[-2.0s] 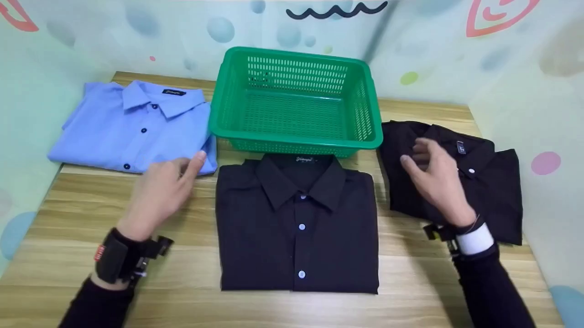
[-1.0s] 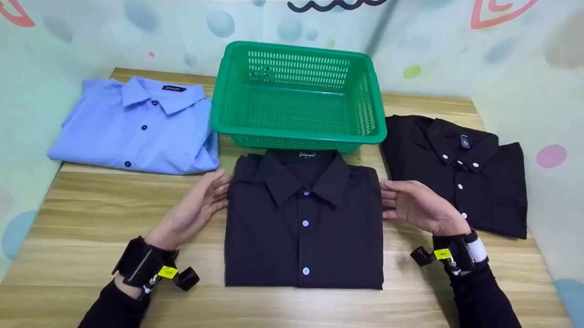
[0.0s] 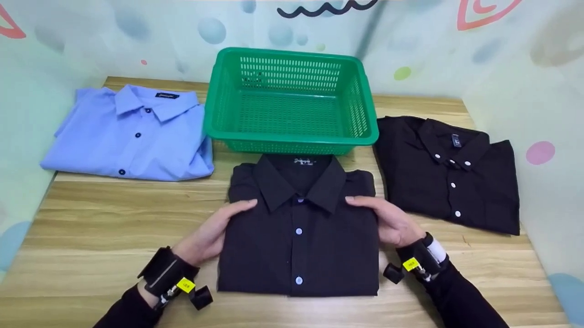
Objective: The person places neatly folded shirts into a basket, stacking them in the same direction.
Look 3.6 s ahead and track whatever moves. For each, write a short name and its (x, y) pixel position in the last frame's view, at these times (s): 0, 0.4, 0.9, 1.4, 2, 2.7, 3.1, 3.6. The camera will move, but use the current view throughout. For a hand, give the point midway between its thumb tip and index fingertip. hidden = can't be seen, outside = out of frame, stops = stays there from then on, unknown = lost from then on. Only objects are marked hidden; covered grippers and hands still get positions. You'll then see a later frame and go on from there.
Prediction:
dark folded shirt with blue buttons: (299, 229) (300, 229) (302, 225) (302, 223) (304, 218) (305, 196) (308, 168) (307, 139)
left hand: (261, 198) (257, 197) (255, 194) (256, 194) (253, 195) (252, 176) (257, 150) (253, 114)
right hand: (339, 198) (341, 203) (344, 191) (347, 188) (353, 185) (356, 165) (360, 139) (359, 111)

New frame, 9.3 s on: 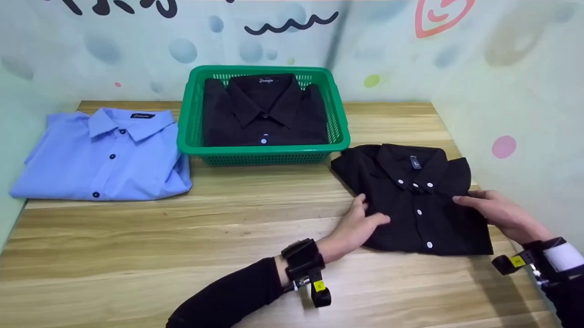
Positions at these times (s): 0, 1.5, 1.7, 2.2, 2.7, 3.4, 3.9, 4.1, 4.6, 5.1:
black folded shirt with white buttons: (417, 201) (408, 195) (408, 195) (409, 195) (407, 196) (406, 197) (416, 199) (422, 196) (432, 192) (434, 178)
left hand: (373, 196) (351, 165) (353, 164) (368, 167) (365, 172) (368, 174) (378, 178) (385, 176) (397, 172) (397, 155)
right hand: (452, 191) (459, 180) (457, 181) (448, 184) (443, 185) (435, 185) (445, 185) (452, 184) (463, 175) (467, 163)

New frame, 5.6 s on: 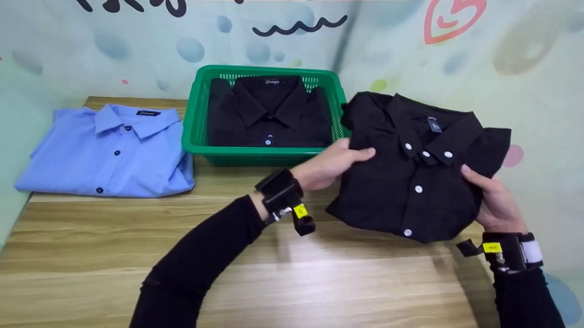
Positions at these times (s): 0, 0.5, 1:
black folded shirt with white buttons: (420, 170) (394, 154) (357, 142)
left hand: (377, 148) (349, 131) (308, 120)
right hand: (457, 157) (430, 138) (397, 126)

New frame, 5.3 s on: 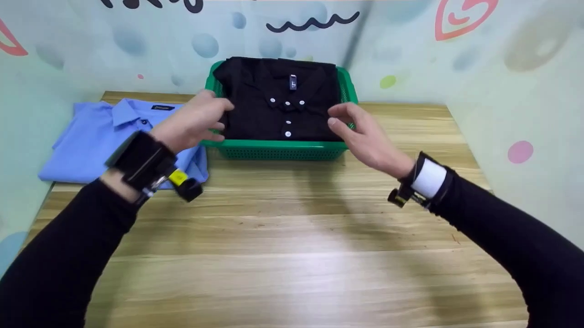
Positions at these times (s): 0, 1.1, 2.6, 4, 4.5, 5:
light blue folded shirt: (117, 139) (133, 146) (159, 196) (166, 204) (173, 210) (173, 209)

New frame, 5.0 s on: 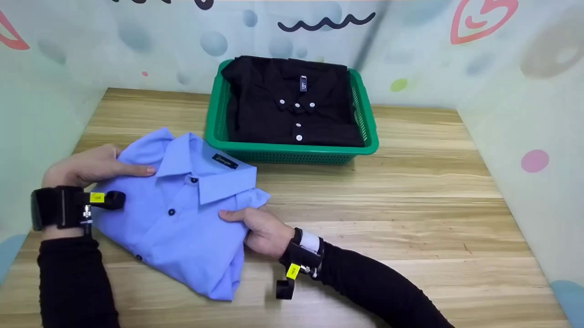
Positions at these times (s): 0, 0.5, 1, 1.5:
light blue folded shirt: (179, 213) (174, 203) (170, 192) (187, 167)
left hand: (139, 170) (133, 160) (119, 151) (131, 135)
right hand: (218, 204) (219, 199) (219, 197) (240, 167)

